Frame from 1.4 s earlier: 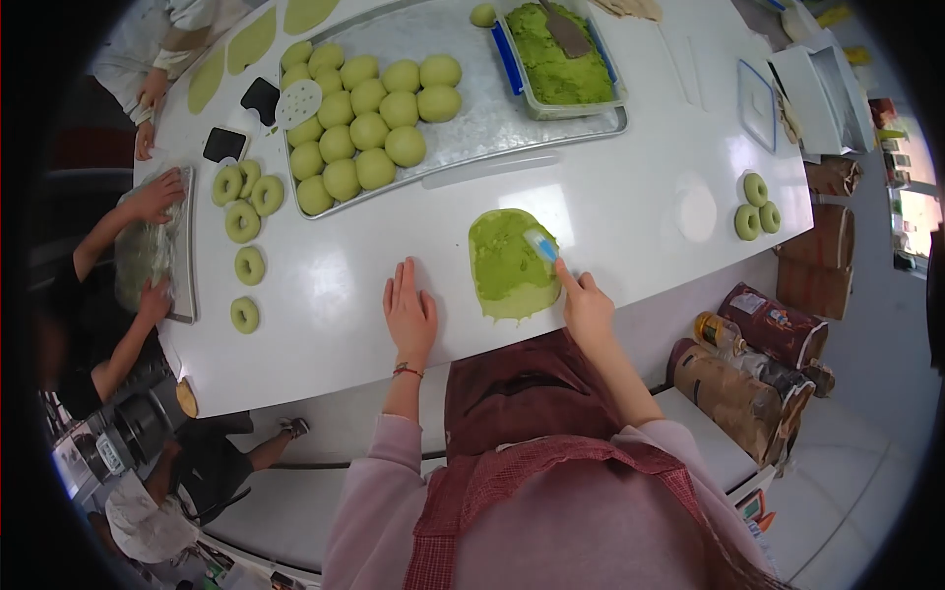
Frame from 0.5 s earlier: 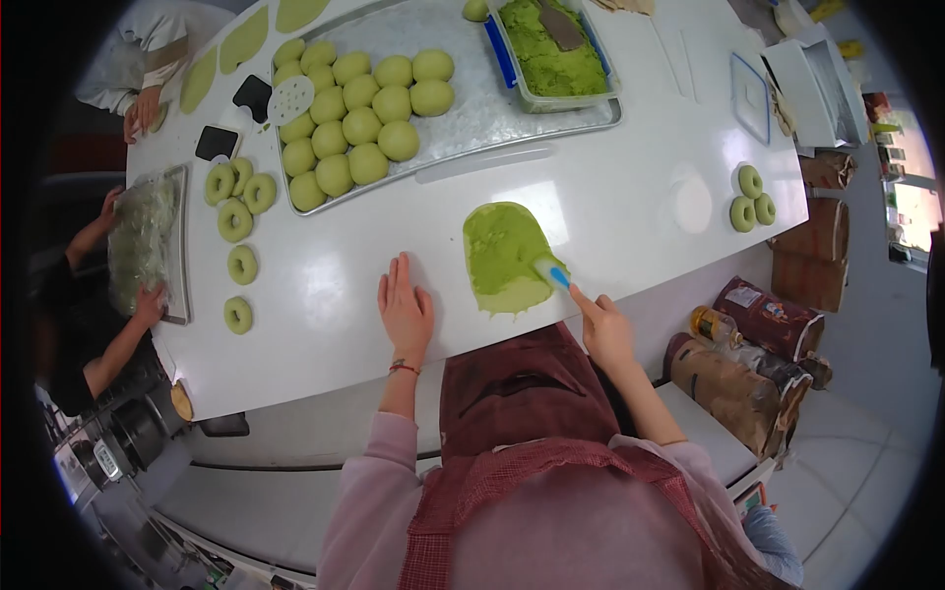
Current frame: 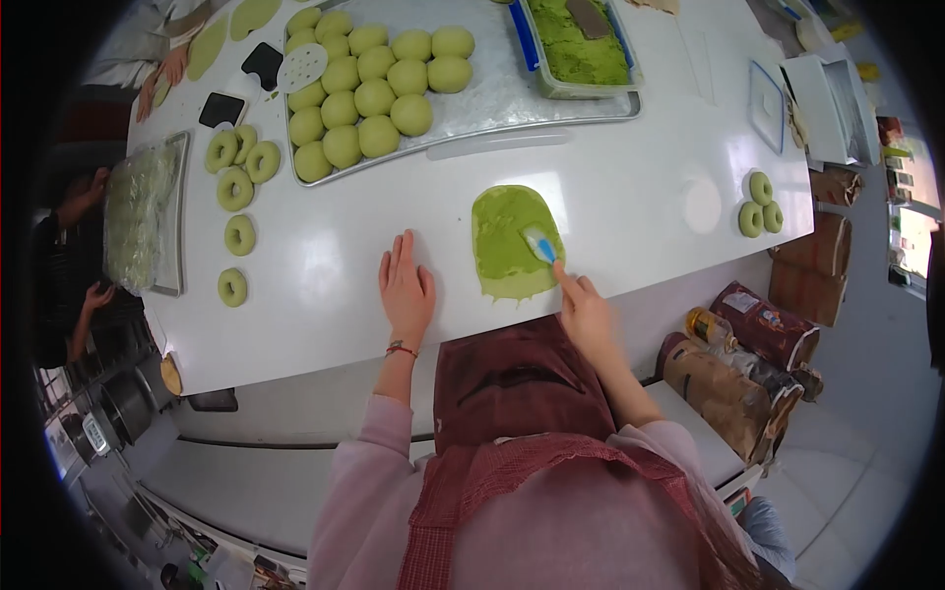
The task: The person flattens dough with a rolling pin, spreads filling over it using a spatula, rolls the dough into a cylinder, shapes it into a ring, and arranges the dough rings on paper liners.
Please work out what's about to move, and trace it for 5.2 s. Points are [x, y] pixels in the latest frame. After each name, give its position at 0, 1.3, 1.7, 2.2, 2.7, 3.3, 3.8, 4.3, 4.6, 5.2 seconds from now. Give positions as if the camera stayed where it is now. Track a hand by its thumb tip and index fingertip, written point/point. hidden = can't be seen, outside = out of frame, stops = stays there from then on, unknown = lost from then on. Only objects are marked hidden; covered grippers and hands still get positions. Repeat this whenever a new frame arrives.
blue spatula: [549, 254] [565, 277] [567, 289] [596, 60] stops
green dough piece with filling: [515, 242] [515, 242] [515, 242] [515, 242] [516, 246] [515, 256] [518, 266] [521, 275] [520, 276] [497, 271]
right hand: [567, 302]/[556, 272] [597, 301]/[569, 279] [602, 307]/[581, 283] [557, 148]/[546, 124] [531, 214]/[518, 187] [550, 252]/[537, 233] [562, 276]/[551, 259] [566, 293]/[559, 274] [535, 276]/[527, 256] [508, 272]/[496, 249]

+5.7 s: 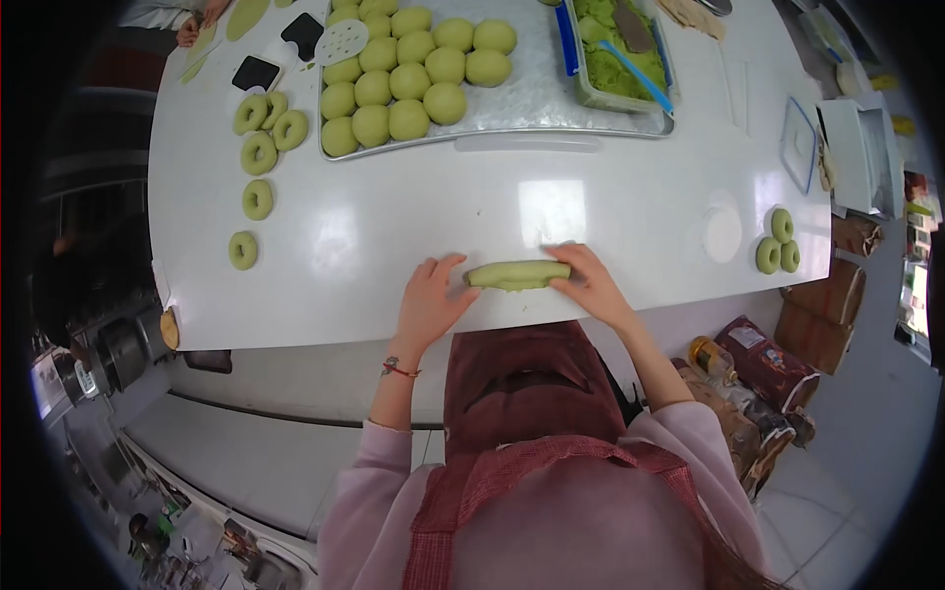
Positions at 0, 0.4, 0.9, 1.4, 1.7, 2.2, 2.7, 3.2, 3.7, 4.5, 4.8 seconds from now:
green dough piece with filling: [518, 273] [522, 313] [522, 244] [517, 257] [520, 309] [516, 292] [518, 305] [517, 253] [502, 266] [495, 257] [494, 258]
translucent rolling pin: [527, 143] [527, 143] [527, 143] [527, 143] [527, 143] [527, 143] [527, 143] [527, 143] [527, 142] [614, 262] [614, 254]
left hand: [470, 287]/[465, 254] [498, 325]/[509, 299] [501, 208]/[491, 170] [498, 233]/[482, 194] [490, 317]/[478, 276] [516, 300]/[516, 262] [498, 320]/[498, 280] [472, 268]/[477, 240] [469, 295]/[473, 261] [544, 265]/[545, 241] [548, 259]/[552, 237]
right hand: [549, 274]/[540, 247] [552, 317]/[537, 300] [505, 186]/[503, 165] [523, 229]/[531, 190] [558, 313]/[556, 276] [518, 307]/[524, 265] [548, 320]/[545, 285] [563, 263]/[558, 231] [517, 200]/[516, 159] [578, 274]/[570, 247] [566, 233]/[566, 198]

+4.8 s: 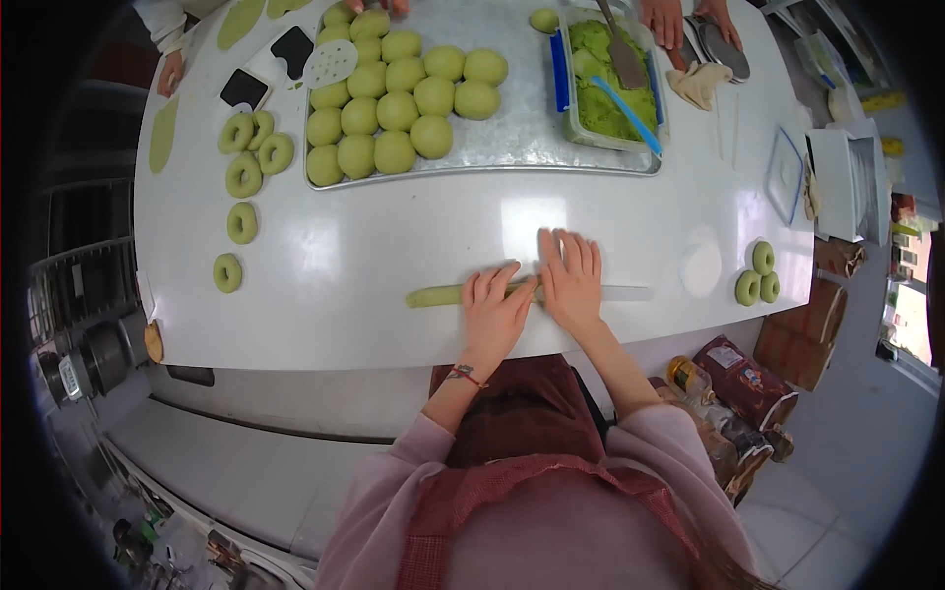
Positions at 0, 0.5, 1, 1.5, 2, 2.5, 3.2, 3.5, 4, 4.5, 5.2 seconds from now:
green dough piece with filling: [475, 294] [473, 293] [476, 296] [476, 293] [485, 294] [475, 294] [539, 258] [545, 263] [534, 268] [528, 273] [525, 274]
translucent rolling pin: [594, 294] [584, 311] [590, 269] [589, 297] [596, 314] [637, 264] stops
left hand: [529, 299]/[533, 278] [528, 296]/[529, 273] [526, 298]/[528, 271] [526, 301]/[526, 272] [536, 301]/[545, 276] [538, 304]/[545, 271] [537, 280]/[532, 276] [541, 280]/[538, 275] [540, 294]/[540, 283] [528, 289]/[524, 273] [528, 300]/[526, 290]
right hand: [548, 273]/[549, 239] [547, 286]/[555, 244] [546, 243]/[555, 203] [550, 278]/[558, 243] [555, 329]/[555, 301] [427, 304]/[406, 272] [559, 267]/[560, 255] [569, 273]/[572, 263] [555, 291]/[558, 277] [539, 319]/[539, 307] [538, 297]/[539, 284]

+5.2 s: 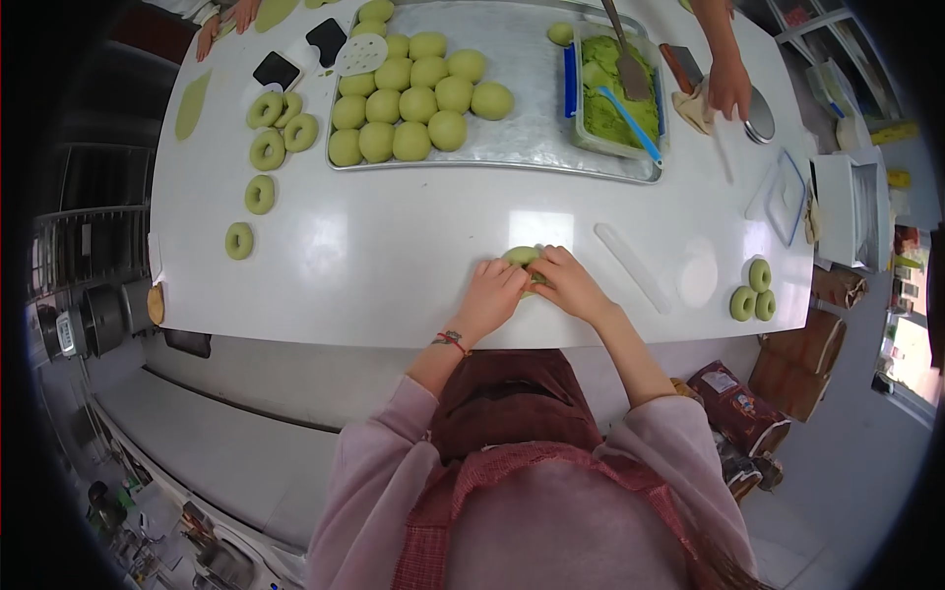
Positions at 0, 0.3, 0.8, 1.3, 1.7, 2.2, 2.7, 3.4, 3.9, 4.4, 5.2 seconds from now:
green dough piece with filling: [523, 265] [522, 270] [522, 271] [523, 273] [525, 273] [532, 276] [463, 261] [563, 294] [642, 278] [744, 261] [744, 261]
green dough piece: [492, 100] [492, 100] [492, 100] [492, 100] [492, 100] [492, 100] [492, 100] [492, 100] [492, 100] [492, 100] [501, 292]
round white paper liner: hidden hidden hidden hidden [702, 278] [719, 281] [649, 269] hidden hidden hidden hidden
left hand: [524, 291]/[523, 282] [518, 303]/[518, 292] [516, 298]/[518, 286] [518, 292]/[515, 286] [515, 294]/[518, 286] [539, 297]/[532, 276] [434, 247]/[460, 244] [490, 281]/[491, 270] [470, 282]/[476, 278] [479, 256]/[475, 231] [479, 223]/[477, 191]
right hand: [534, 288]/[536, 275] [539, 292]/[541, 285] [529, 298]/[533, 293] [539, 295]/[538, 287] [536, 295]/[536, 287] [691, 286]/[693, 290] [634, 282]/[636, 286] [570, 302]/[585, 287] [649, 285]/[669, 268] [658, 212]/[658, 200] [509, 308]/[496, 284]

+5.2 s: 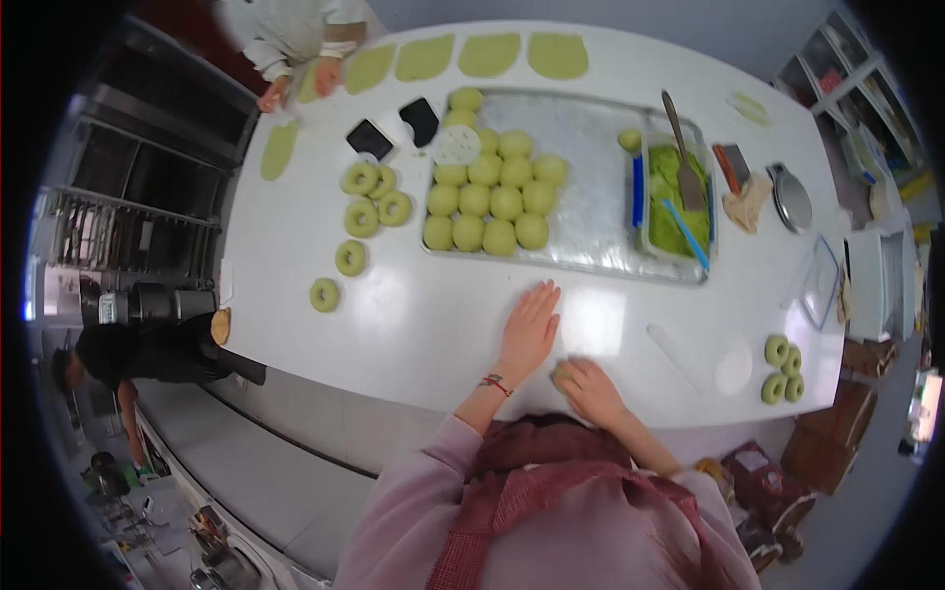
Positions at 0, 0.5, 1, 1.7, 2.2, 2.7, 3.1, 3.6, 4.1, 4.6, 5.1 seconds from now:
translucent rolling pin: [679, 360] [679, 360] [675, 357] [582, 358] [577, 400] [589, 359] [577, 360] [572, 391] [586, 410] [582, 393] [583, 341]
green dough piece: [565, 378] [576, 377] [577, 373] [581, 365] [579, 368] [583, 369] [576, 371] [574, 373] [577, 371] [580, 376] [580, 367]
left hand: [555, 319]/[556, 292] [575, 420]/[578, 381] [547, 399]/[551, 369] [572, 366]/[560, 325] [567, 404]/[559, 361] [584, 337]/[568, 297] [566, 334]/[553, 296] [561, 377]/[553, 338] [578, 406]/[568, 366] [572, 394]/[561, 353] [568, 331]/[559, 296]
right hand: [571, 393]/[563, 372] [584, 412]/[584, 385] [656, 388]/[664, 369] [595, 359]/[617, 327] [591, 392]/[612, 358] [609, 335]/[636, 305] [595, 332]/[621, 301] [586, 384]/[605, 351] [611, 396]/[622, 365] [592, 393]/[611, 358] [600, 329]/[617, 294]

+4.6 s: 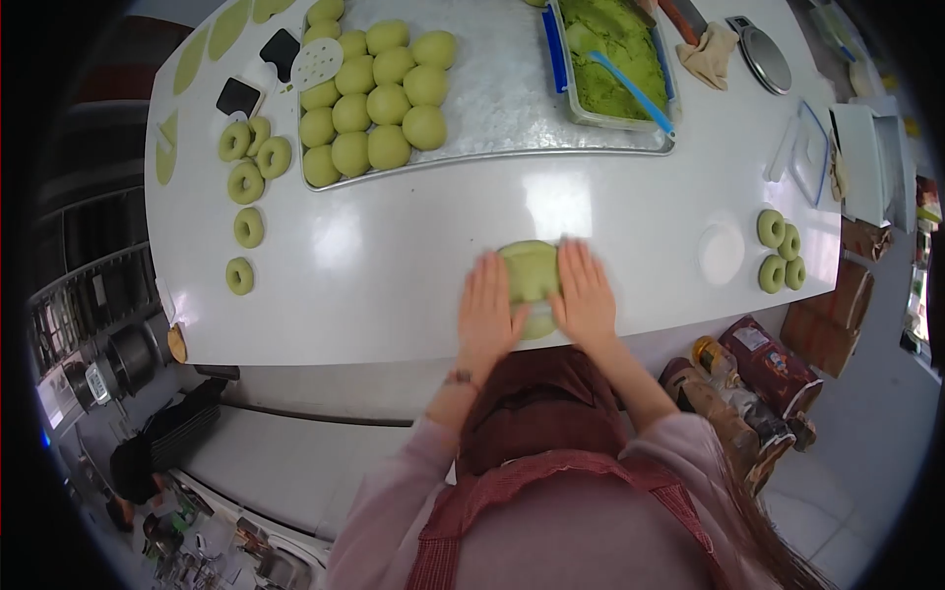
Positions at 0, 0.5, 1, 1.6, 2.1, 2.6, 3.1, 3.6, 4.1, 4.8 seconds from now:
translucent rolling pin: [537, 308] [523, 246] [523, 259] [513, 203] [507, 172] [507, 172] hidden hidden hidden hidden
green dough ring: [245, 183] [245, 183] [245, 183] [245, 183] [245, 183] [245, 183] [238, 202] [211, 252] [217, 298] [191, 303]
green dough ring: [248, 227] [248, 227] [248, 227] [248, 227] [248, 227] [248, 227] [248, 227] [248, 227] [234, 232] [210, 289]
round white paper liner: hidden hidden hidden hidden hidden hidden [244, 176] [215, 247] hidden hidden
left hand: [525, 312]/[499, 267] [500, 238]/[477, 198] [492, 232]/[485, 194] [485, 162]/[468, 120] [343, 311]/[309, 295] [233, 265]/[216, 251] [240, 196]/[233, 192] [217, 257]/[211, 261] [218, 294]/[215, 282] [200, 198]/[197, 186]
right hand: [550, 307]/[563, 261] [541, 227]/[553, 180] [546, 220]/[550, 177] [524, 160]/[530, 148] [535, 187]/[525, 162] [254, 223]/[239, 194] [249, 203]/[241, 186] [213, 245]/[216, 231] [246, 247]/[233, 219] [228, 155]/[226, 129]

